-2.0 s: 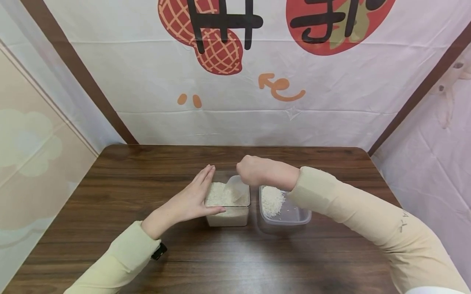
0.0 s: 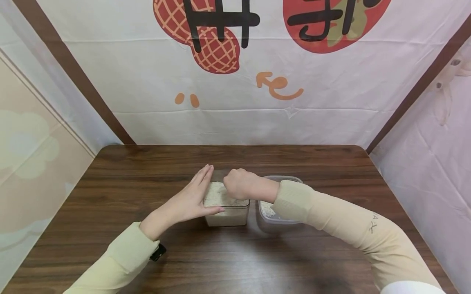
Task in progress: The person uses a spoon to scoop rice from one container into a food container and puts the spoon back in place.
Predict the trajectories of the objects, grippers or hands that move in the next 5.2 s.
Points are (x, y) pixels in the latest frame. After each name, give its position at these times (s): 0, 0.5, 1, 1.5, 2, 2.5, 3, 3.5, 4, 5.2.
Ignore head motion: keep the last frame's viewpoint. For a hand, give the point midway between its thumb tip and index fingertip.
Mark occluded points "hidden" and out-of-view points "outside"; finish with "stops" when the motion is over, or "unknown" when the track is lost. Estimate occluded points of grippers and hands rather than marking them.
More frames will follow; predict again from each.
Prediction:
translucent plastic scoop: (227, 196) (227, 196) (227, 195) (226, 194) (225, 194) (225, 193) (226, 193) (227, 191) (229, 190) (233, 188)
right hand: (222, 189) (224, 189) (224, 189) (224, 188) (225, 189) (226, 187) (231, 187) (231, 188) (234, 188) (240, 187)

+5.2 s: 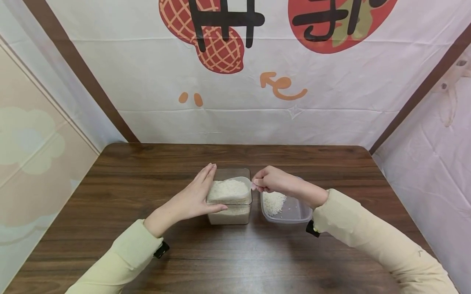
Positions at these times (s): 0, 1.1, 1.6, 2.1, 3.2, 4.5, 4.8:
translucent plastic scoop: (236, 187) (244, 180) (251, 178) (264, 175) (285, 180) (293, 200) (294, 204)
right hand: (244, 187) (253, 180) (263, 179) (276, 178) (297, 183) (302, 199) (303, 201)

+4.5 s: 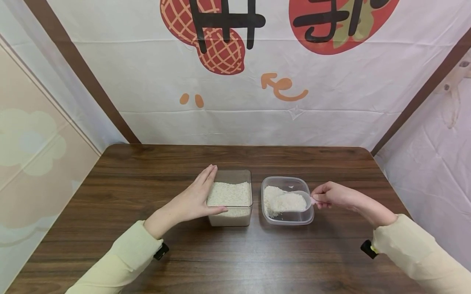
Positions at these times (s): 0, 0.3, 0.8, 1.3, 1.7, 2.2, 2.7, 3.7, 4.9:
translucent plastic scoop: (294, 202) (295, 205) (300, 210) (307, 210) (311, 209) (311, 204) (309, 191) (295, 174) (267, 171)
right hand: (302, 201) (303, 203) (308, 206) (316, 210) (320, 210) (320, 205) (318, 192) (307, 172) (278, 170)

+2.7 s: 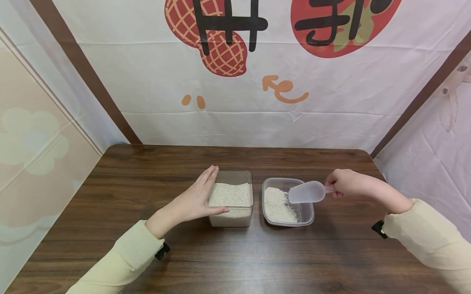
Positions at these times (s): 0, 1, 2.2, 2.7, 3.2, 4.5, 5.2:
translucent plastic scoop: (309, 192) (296, 175) (268, 172) (261, 174) (256, 175) (239, 182) (234, 184)
right hand: (318, 193) (307, 173) (279, 171) (273, 171) (263, 170) (247, 175) (239, 179)

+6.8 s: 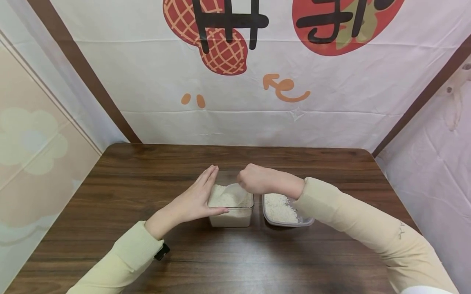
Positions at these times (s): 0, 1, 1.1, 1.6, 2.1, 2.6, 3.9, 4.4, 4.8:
translucent plastic scoop: (235, 194) (231, 197) (230, 196) (232, 196) (232, 196) (231, 195) (236, 188) (236, 185) (238, 182)
right hand: (231, 185) (229, 193) (228, 193) (231, 188) (229, 190) (235, 189) (243, 185) (245, 184) (249, 182)

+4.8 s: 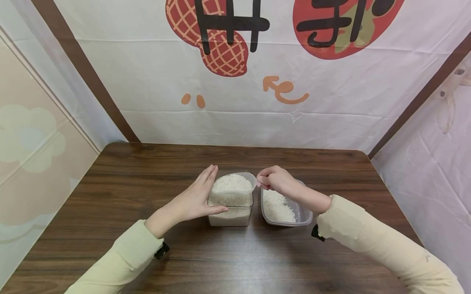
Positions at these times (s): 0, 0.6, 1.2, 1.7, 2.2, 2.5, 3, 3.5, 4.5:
translucent plastic scoop: (238, 182) (245, 179) (257, 174) (270, 172) (281, 173) (290, 175) (302, 180) (309, 186) (315, 192)
right hand: (248, 182) (257, 179) (268, 177) (281, 176) (292, 178) (300, 181) (311, 185) (317, 192) (326, 195)

